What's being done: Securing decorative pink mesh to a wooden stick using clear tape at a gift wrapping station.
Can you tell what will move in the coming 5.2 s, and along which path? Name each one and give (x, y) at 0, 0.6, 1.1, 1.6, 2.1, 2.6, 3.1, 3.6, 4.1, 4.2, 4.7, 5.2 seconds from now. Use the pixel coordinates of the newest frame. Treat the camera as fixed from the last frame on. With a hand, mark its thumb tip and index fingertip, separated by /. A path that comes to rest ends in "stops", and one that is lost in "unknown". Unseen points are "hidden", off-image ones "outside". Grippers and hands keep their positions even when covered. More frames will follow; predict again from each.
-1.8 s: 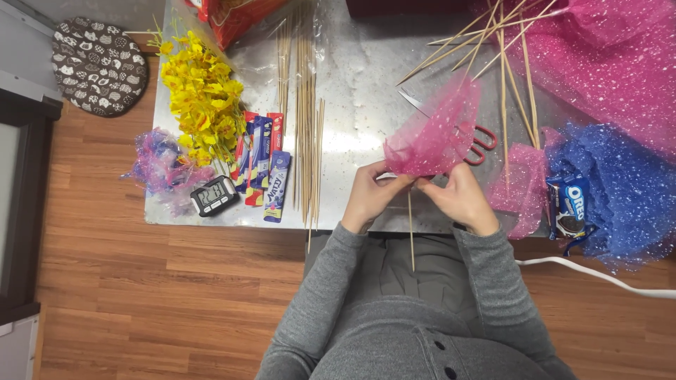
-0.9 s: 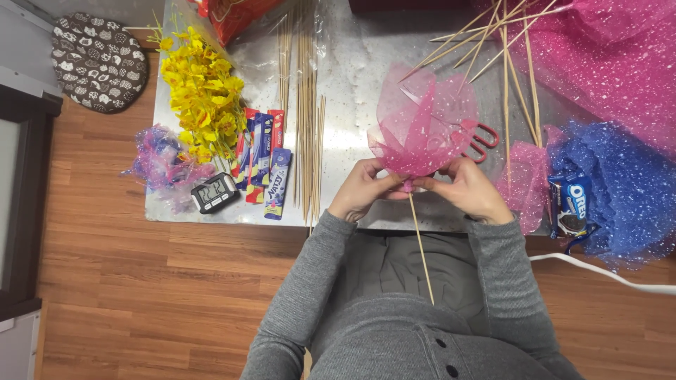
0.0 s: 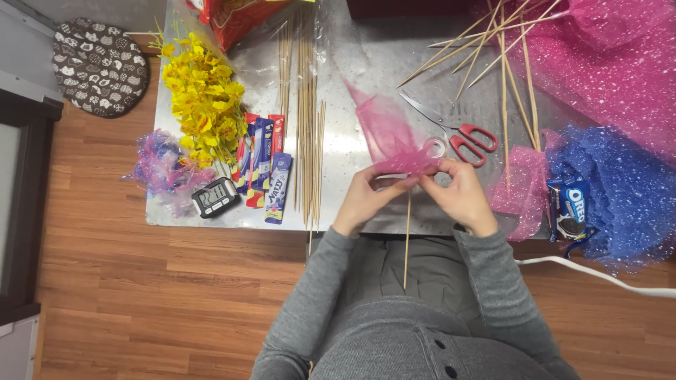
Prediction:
pink mesh flower on a wooden stick: (394, 146) (395, 138) (419, 138) (427, 147) (431, 132) (435, 133) (433, 137) (440, 125) (421, 119) (424, 116) (418, 109) (385, 129)
left hand: (416, 183)/(406, 162) (413, 176)/(415, 166) (417, 187)/(425, 170) (425, 174)/(422, 148) (429, 180)/(422, 164) (425, 177)/(425, 166) (418, 179)/(422, 173) (424, 185)/(410, 156) (425, 156)/(420, 151) (427, 156)/(425, 151) (425, 164)/(410, 150) (418, 156)/(411, 147)
right hand: (412, 180)/(417, 178) (404, 181)/(410, 173) (409, 187)/(416, 173) (408, 191)/(415, 171) (408, 186)/(420, 181) (409, 195)/(420, 187) (422, 190)/(418, 178) (419, 175)/(426, 176) (424, 174)/(423, 177) (424, 175)/(425, 184) (422, 159)/(429, 164) (414, 168)/(416, 171)

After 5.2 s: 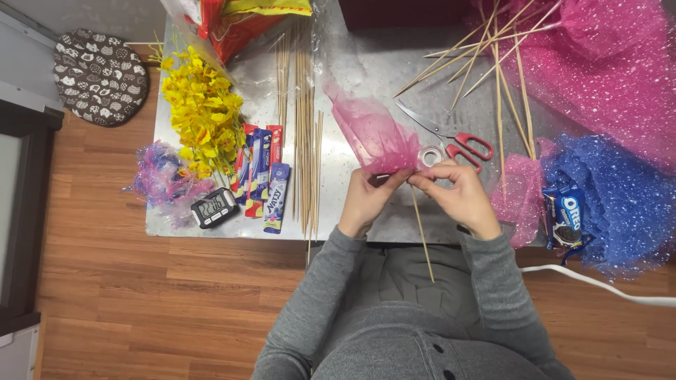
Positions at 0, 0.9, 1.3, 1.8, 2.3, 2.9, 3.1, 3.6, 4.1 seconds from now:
pink mesh flower on a wooden stick: (382, 142) (398, 142) (414, 141) (421, 132) (417, 128) (413, 126) (412, 135) (398, 144) (386, 138)
left hand: (416, 169)/(409, 160) (413, 175)/(408, 168) (408, 171)/(412, 165) (416, 175)/(410, 166) (415, 173)/(419, 169) (416, 170)/(407, 162) (414, 174)/(411, 162) (420, 185)/(414, 164) (410, 175)/(404, 162)

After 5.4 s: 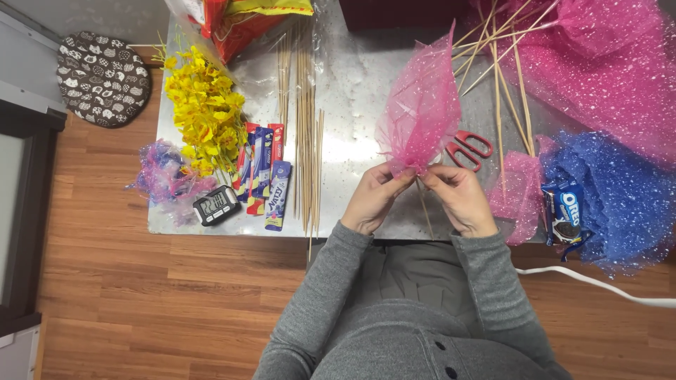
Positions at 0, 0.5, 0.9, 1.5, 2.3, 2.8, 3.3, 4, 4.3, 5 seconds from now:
pink mesh flower on a wooden stick: (421, 123) (430, 125) (431, 129) (440, 132) (425, 150) (396, 134) (394, 129) (433, 123) (451, 141) (403, 133)
right hand: (417, 173)/(416, 176) (414, 179)/(418, 174) (417, 179)/(424, 162) (413, 187)/(413, 175) (416, 180)/(419, 167) (411, 179)/(410, 175) (415, 180)/(413, 186) (411, 175)/(414, 177) (417, 178)/(415, 179) (408, 179)/(414, 177)

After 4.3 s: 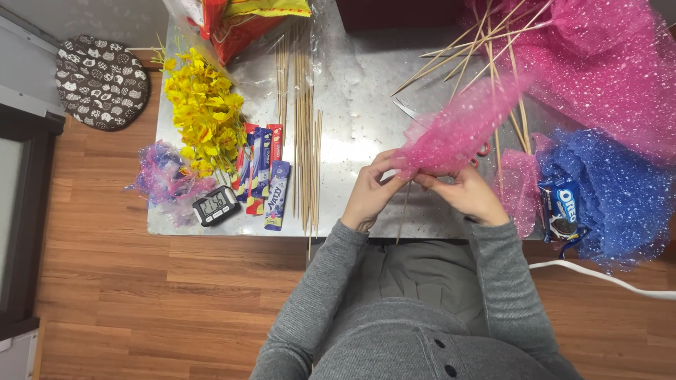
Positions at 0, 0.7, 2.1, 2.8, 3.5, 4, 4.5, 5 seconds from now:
pink mesh flower on a wooden stick: (449, 138) (401, 132) (433, 123) (427, 114) (434, 118) (433, 123) (435, 116) (395, 127)
left hand: (414, 170)/(416, 163) (415, 166)/(413, 156) (421, 163)/(419, 163) (418, 159)/(413, 153) (424, 157)/(417, 160) (426, 162)/(420, 161) (421, 157)/(424, 156) (422, 157)/(428, 153)
right hand: (416, 175)/(413, 176) (407, 177)/(413, 174) (421, 170)/(419, 186) (422, 165)/(418, 174) (427, 162)/(429, 160) (423, 176)/(429, 166) (418, 171)/(431, 168) (425, 162)/(425, 162)

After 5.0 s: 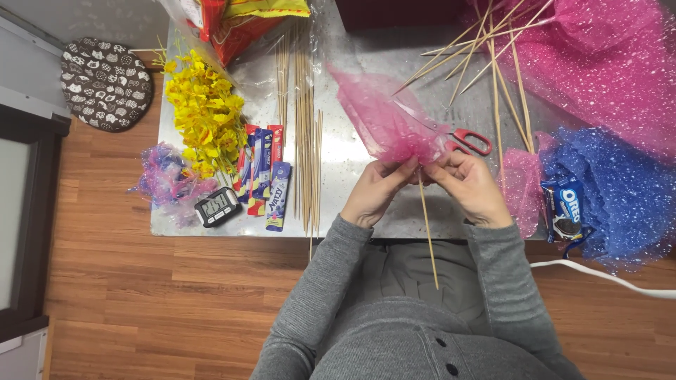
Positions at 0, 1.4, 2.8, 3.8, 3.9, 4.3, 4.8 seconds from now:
pink mesh flower on a wooden stick: (393, 128) (440, 119) (380, 131) (401, 113) (403, 108) (411, 117) (440, 125)
left hand: (420, 159)/(426, 154) (416, 166)/(424, 163) (418, 166)/(409, 145) (415, 158)/(416, 147) (417, 156)/(419, 148) (420, 163)/(425, 162) (419, 166)/(425, 179)
right hand: (423, 163)/(423, 163) (419, 173)/(420, 169) (417, 165)/(409, 168) (420, 162)/(422, 163) (428, 160)/(430, 159) (416, 174)/(421, 168) (413, 183)/(413, 176)

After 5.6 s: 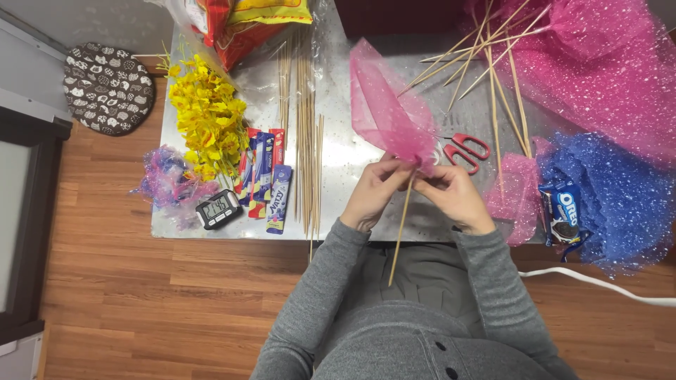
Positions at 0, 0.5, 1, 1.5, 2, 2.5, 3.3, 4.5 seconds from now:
pink mesh flower on a wooden stick: (396, 120) (395, 122) (418, 119) (412, 134) (410, 155) (410, 173) (422, 171) (424, 176)
left hand: (414, 168)/(421, 165) (417, 167)/(424, 171) (431, 181)/(431, 160) (414, 179)/(415, 171) (411, 194)/(411, 186) (416, 219)/(414, 201) (420, 214)/(411, 192) (402, 192)/(402, 176)
right hand: (406, 182)/(406, 176) (414, 170)/(412, 170) (421, 173)/(421, 163) (410, 190)/(411, 186) (406, 206)/(404, 212) (410, 225)/(408, 238) (440, 187)/(441, 167) (448, 188)/(451, 168)

